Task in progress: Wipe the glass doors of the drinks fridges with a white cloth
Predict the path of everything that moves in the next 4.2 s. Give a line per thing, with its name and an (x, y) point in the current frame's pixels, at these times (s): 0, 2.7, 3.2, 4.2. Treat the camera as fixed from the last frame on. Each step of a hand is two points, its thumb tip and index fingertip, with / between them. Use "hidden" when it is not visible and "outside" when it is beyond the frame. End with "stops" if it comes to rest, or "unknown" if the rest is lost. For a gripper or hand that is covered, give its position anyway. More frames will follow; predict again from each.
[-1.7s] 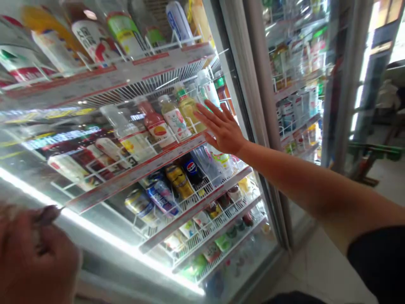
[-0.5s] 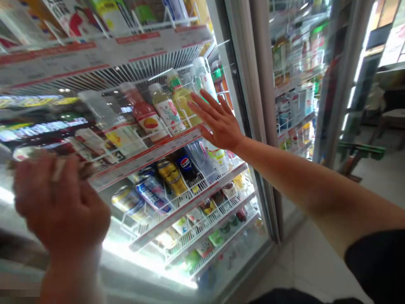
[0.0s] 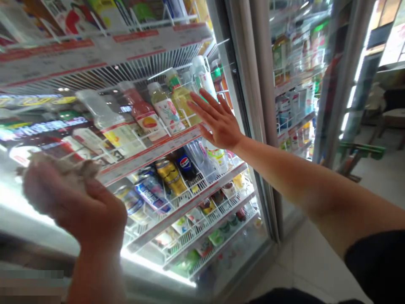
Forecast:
crumpled white cloth: (60, 176) (102, 144) (161, 120) (163, 122)
left hand: (119, 183)/(79, 163) (143, 169)/(142, 142) (173, 142)/(171, 109) (107, 162)/(56, 132)
right hand: (201, 124)/(184, 101) (203, 125)/(186, 105) (198, 136)/(185, 110) (173, 138)/(148, 120)

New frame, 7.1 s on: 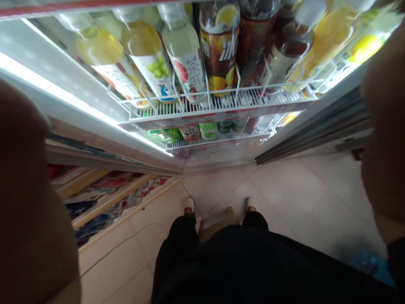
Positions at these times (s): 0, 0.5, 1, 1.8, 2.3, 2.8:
crumpled white cloth: hidden hidden (226, 134) (228, 125) (216, 131) hidden

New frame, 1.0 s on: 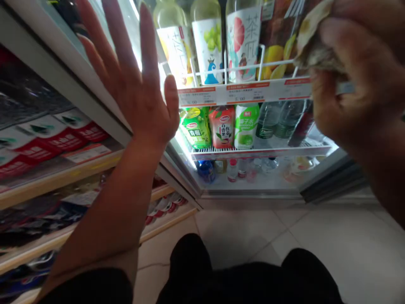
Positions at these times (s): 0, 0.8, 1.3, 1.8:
crumpled white cloth: (321, 41) outside (315, 6) hidden
left hand: (182, 78)/(137, 4) (188, 102)/(167, 60) (154, 54)/outside unknown
right hand: (322, 67)/(305, 60) (340, 19)/outside (288, 69)/outside unknown

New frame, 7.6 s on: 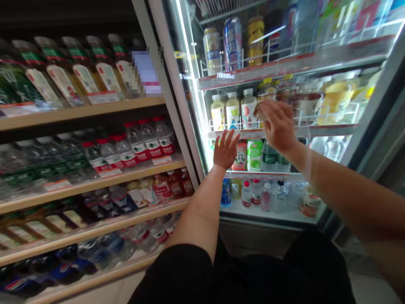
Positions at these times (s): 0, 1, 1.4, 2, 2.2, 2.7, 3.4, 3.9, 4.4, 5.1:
crumpled white cloth: (266, 111) (293, 103) (293, 103) (262, 127) (236, 104) (221, 114) (247, 120) (233, 108) (225, 114) (225, 115)
left hand: (234, 148)/(239, 136) (235, 147)/(240, 134) (235, 147)/(239, 134) (259, 139)/(272, 133) (241, 122)/(250, 107) (234, 132)/(232, 119) (249, 135)/(259, 125) (239, 124)/(246, 110) (239, 137)/(240, 119) (235, 134)/(236, 118)
right hand: (267, 120)/(259, 105) (288, 118)/(286, 98) (289, 118)/(285, 99) (279, 136)/(286, 110) (279, 134)/(287, 112) (281, 134)/(289, 113) stops

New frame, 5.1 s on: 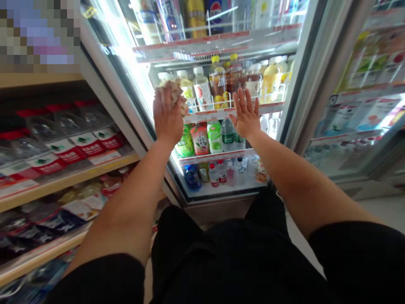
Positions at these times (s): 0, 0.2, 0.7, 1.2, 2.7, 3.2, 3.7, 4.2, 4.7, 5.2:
crumpled white cloth: (170, 95) (200, 120) (183, 115) (157, 119) (211, 93) (216, 117) (224, 111) (239, 107) (258, 94) (276, 80)
left hand: (186, 117)/(185, 99) (198, 134)/(204, 124) (192, 130)/(193, 119) (177, 135)/(171, 121) (209, 108)/(218, 103) (214, 122)/(211, 109) (188, 126)/(180, 109) stops
right hand: (231, 114)/(233, 93) (231, 113)/(234, 94) (231, 113)/(233, 95) (231, 115)/(234, 95) (232, 116)/(233, 96) (225, 121)/(215, 114) (228, 114)/(219, 101) (237, 111)/(233, 96) (254, 102)/(247, 90) (265, 93)/(266, 74)

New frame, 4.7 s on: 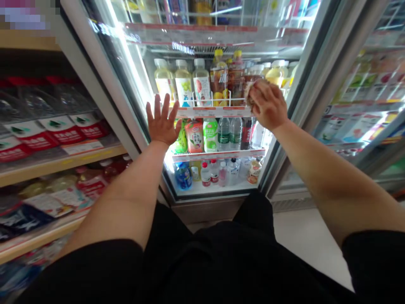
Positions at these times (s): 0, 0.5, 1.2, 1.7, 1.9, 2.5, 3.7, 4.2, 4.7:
crumpled white cloth: (259, 95) (279, 83) (232, 94) (224, 79) (207, 114) (219, 84) (253, 118) (252, 117) (228, 106)
right hand: (254, 104)/(248, 90) (267, 96)/(270, 76) (228, 108)/(219, 93) (222, 97)/(212, 80) (209, 118)/(197, 111) (215, 105)/(203, 88) (253, 124)/(242, 115) (251, 126)/(242, 117) (223, 121)/(214, 108)

